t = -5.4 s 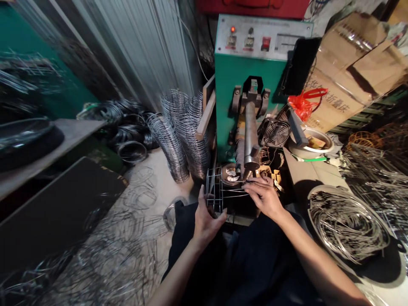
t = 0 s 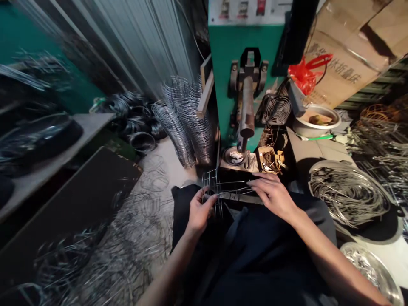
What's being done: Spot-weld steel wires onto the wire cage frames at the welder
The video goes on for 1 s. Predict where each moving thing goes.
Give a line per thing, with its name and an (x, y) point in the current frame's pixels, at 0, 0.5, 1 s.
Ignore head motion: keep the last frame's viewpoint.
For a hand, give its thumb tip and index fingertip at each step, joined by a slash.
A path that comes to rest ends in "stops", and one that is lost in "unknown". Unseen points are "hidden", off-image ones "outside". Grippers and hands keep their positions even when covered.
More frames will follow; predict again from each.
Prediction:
wire cage frame: (221, 190) (223, 172) (224, 164)
left hand: (218, 195)/(210, 188) (220, 171)/(215, 168) (222, 164)/(216, 162)
right hand: (255, 188)/(248, 186) (246, 172)/(240, 170) (247, 164)/(242, 163)

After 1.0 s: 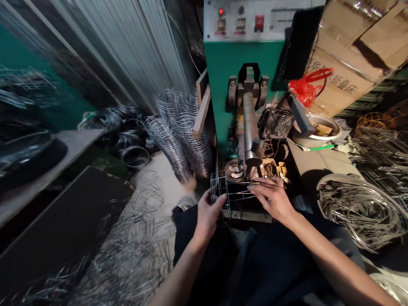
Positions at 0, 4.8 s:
wire cage frame: (227, 192) (235, 217)
left hand: (225, 193)/(218, 187) (238, 239)/(226, 218)
right hand: (254, 192)/(249, 190) (374, 203)/(361, 206)

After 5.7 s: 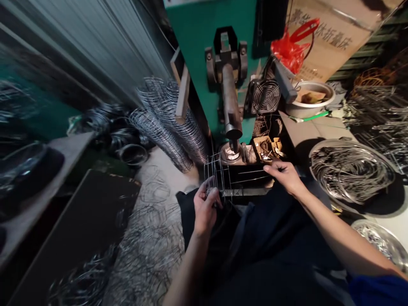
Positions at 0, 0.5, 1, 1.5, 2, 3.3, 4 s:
wire cage frame: (224, 178) (233, 169) (232, 164) (233, 161) (237, 161) (230, 167) (235, 172)
bent steel wire: (249, 177) (245, 167) (247, 159) (246, 156) (249, 156) hidden hidden
bent steel wire: hidden hidden hidden hidden hidden (314, 151) (248, 163)
left hand: (217, 188)/(215, 176) (231, 175)/(223, 166) (231, 165)/(223, 159) (230, 161)/(224, 155) (230, 159)/(224, 153) (233, 181)/(220, 170) (230, 178)/(222, 170)
right hand: (266, 167)/(282, 175) (258, 160)/(274, 166) (258, 151)/(274, 157) (257, 146)/(273, 152) (256, 145)/(269, 152) (336, 151)/(333, 152) (265, 153)/(278, 161)

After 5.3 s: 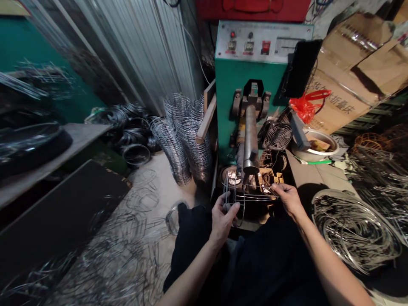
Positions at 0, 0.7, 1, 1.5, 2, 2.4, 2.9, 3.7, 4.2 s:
wire cage frame: (240, 197) (237, 247) (233, 260) (239, 212) (237, 199) (240, 198) (242, 196) stops
left hand: (238, 204)/(230, 194) (209, 254)/(210, 205) (212, 268)/(214, 249) (232, 219)/(223, 203) (235, 201)/(226, 188) (239, 197)/(229, 183) (240, 194)/(230, 182) (239, 199)/(227, 185) (240, 193)/(229, 182)
right hand: (272, 185)/(284, 196) (277, 230)/(276, 228) (272, 252)/(267, 244) (269, 212)/(277, 214) (263, 188)/(276, 195) (265, 185)/(277, 191) (267, 183)/(279, 189) (264, 187)/(271, 194) (263, 182)/(270, 189)

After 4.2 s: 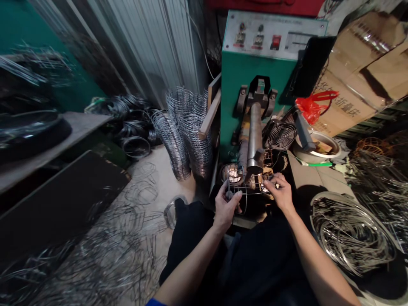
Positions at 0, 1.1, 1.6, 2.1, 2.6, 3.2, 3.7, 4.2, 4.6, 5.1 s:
wire cage frame: (242, 193) (241, 279) (244, 268) (247, 261) (249, 253) (252, 252) (253, 253) (277, 248) (248, 225) (241, 220)
left hand: (242, 191)/(230, 179) (233, 225)/(236, 214) (234, 208)/(237, 204) (234, 197)/(236, 199) (234, 189)/(234, 193) (233, 187)/(235, 192) (233, 188)/(235, 193) (230, 237)/(236, 230) (237, 244)/(227, 233) (240, 250)/(224, 242)
right hand: (265, 181)/(271, 188) (247, 220)/(248, 221) (257, 211)/(253, 205) (258, 201)/(255, 196) (259, 192)/(255, 189) (259, 189)/(255, 188) (259, 189)/(254, 188) (296, 225)/(287, 217) (362, 298)/(360, 296) outside

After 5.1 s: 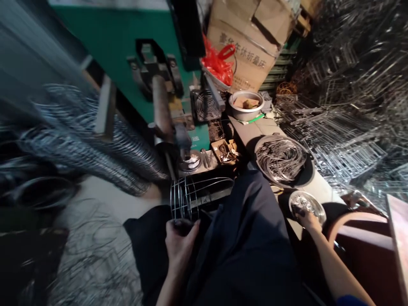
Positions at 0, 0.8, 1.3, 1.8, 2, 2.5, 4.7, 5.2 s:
wire cage frame: (193, 197) (177, 197) (173, 194) (164, 188) (164, 187) (164, 183) (181, 194) (170, 199)
left hand: (198, 220)/(183, 224) (185, 221)/(171, 227) (181, 215)/(169, 221) (177, 207)/(165, 213) (176, 205)/(164, 212) (175, 201)/(163, 208) (188, 215)/(169, 211) (182, 216)/(162, 209)
right hand: (298, 214)/(299, 213) (218, 176)/(212, 176) (195, 179)/(187, 179) (184, 173)/(176, 175) (181, 172)/(175, 174) (189, 166)/(187, 167) (294, 193)/(298, 197) (196, 183)/(190, 184)

